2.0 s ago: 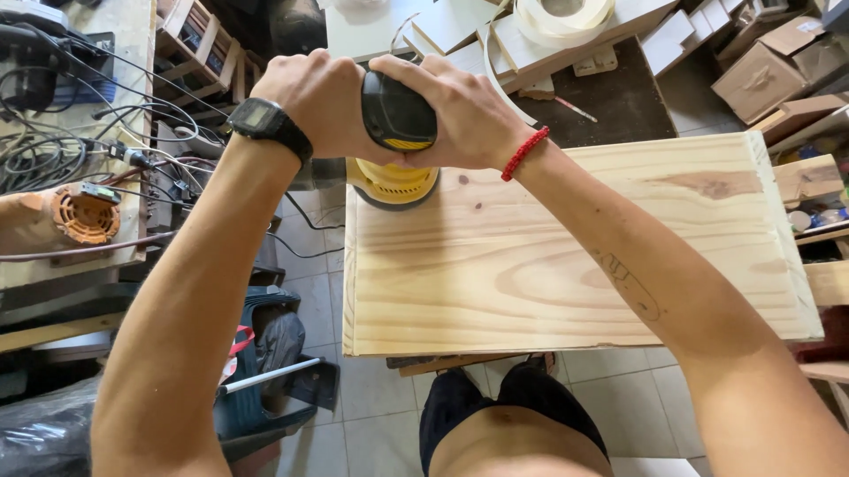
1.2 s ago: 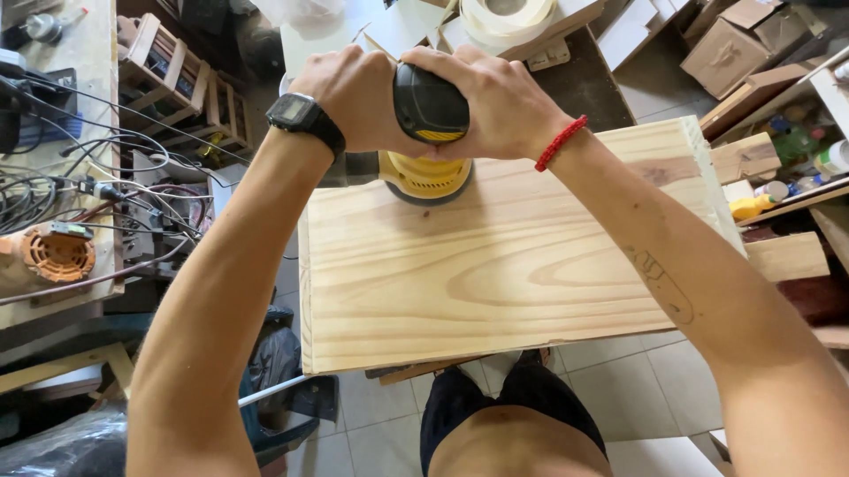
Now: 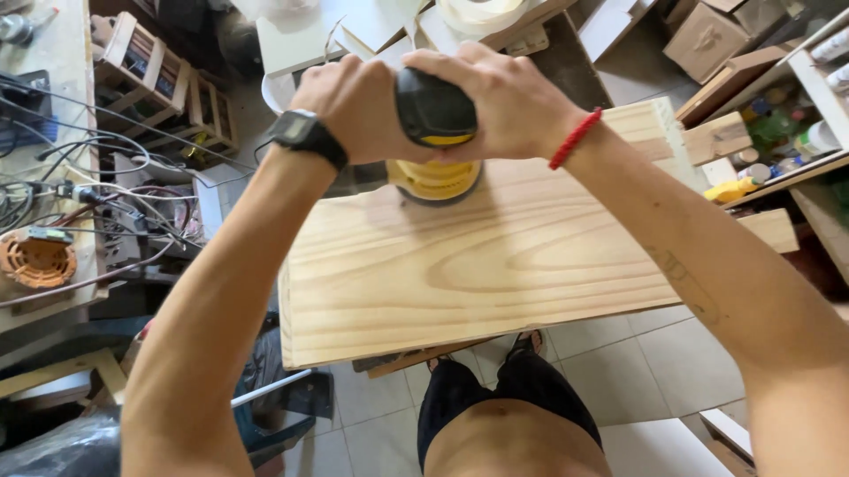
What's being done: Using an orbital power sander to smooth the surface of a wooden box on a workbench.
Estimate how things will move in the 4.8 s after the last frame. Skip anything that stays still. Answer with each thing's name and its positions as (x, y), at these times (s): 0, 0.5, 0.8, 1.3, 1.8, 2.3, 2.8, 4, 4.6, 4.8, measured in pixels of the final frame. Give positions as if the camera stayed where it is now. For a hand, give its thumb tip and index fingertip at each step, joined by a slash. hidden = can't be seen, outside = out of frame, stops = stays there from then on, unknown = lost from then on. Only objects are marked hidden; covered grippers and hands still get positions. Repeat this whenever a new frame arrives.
yellow and black orbital sander: (436, 134) (633, 98) (556, 136) (312, 215) (431, 230) (466, 274) (357, 318) (736, 237) (764, 236) (767, 234)
left hand: (449, 155)/(389, 109) (654, 133)/(596, 58) (565, 168)/(522, 102) (328, 239)/(274, 205) (456, 264)/(417, 208) (466, 302)/(436, 266) (382, 371)/(331, 300) (732, 282)/(654, 205) (777, 280)/(677, 209) (788, 276)/(686, 205)
right hand: (429, 157)/(408, 63) (642, 125)/(630, 22) (555, 163)/(545, 66) (300, 251)/(263, 161) (427, 261)/(395, 177) (449, 333)/(435, 223) (387, 362)/(342, 268) (717, 275)/(753, 173) (750, 274)/(774, 170) (756, 271)/(775, 168)

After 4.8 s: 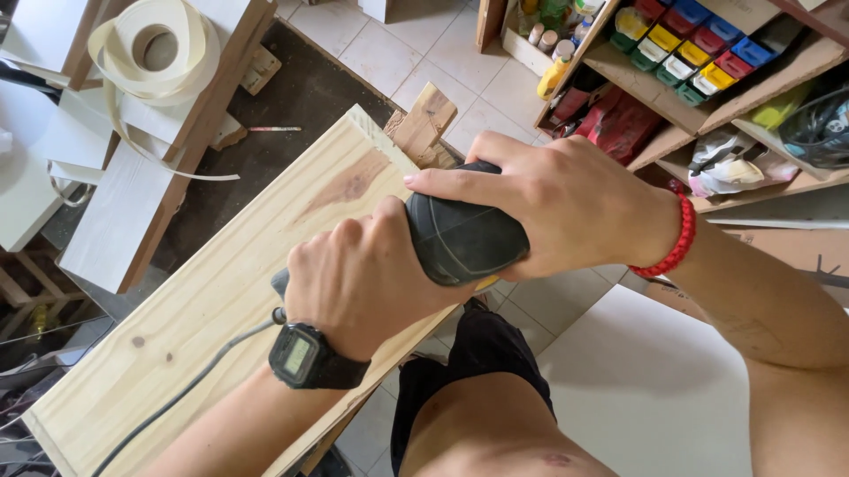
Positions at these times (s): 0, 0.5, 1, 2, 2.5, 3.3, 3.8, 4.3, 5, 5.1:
yellow and black orbital sander: (464, 232) (399, 200) (353, 160) (466, 136) (528, 189) (415, 130) (461, 221) (304, 99) (349, 114) (347, 79)
left hand: (497, 266)/(396, 233) (438, 237)/(334, 218) (390, 180)/(280, 175) (499, 155)/(396, 119) (551, 201)/(478, 149) (428, 150)/(357, 114) (468, 258)/(399, 222) (328, 122)/(243, 115) (360, 136)/(302, 96) (361, 100)/(297, 62)
right hand: (482, 264)/(421, 182) (417, 235)/(348, 148) (357, 205)/(283, 90) (471, 165)/(438, 65) (535, 218)/(514, 109) (413, 153)/(367, 59) (470, 266)/(420, 176) (318, 129)/(236, 22) (358, 130)/(288, 50) (362, 104)/(287, 6)

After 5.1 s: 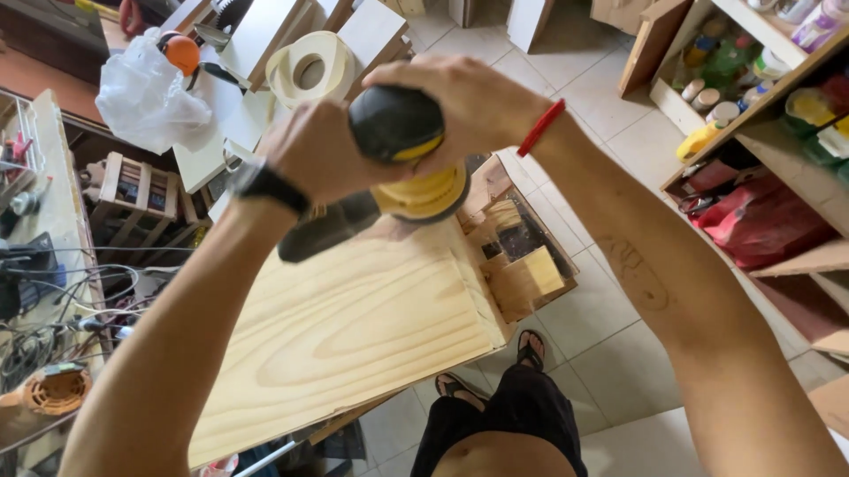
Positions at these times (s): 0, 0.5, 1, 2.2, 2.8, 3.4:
yellow and black orbital sander: (405, 148) (451, 172) (346, 167) (320, 263) (259, 312) (231, 330)
left hand: (411, 168)/(374, 125) (468, 201)/(414, 165) (359, 191)/(296, 170) (317, 307)/(277, 270) (268, 349)/(230, 314) (245, 369)/(211, 333)
right hand: (411, 171)/(365, 92) (455, 198)/(425, 115) (346, 190)/(296, 114) (362, 273)/(350, 204) (276, 316)/(281, 280) (256, 338)/(255, 278)

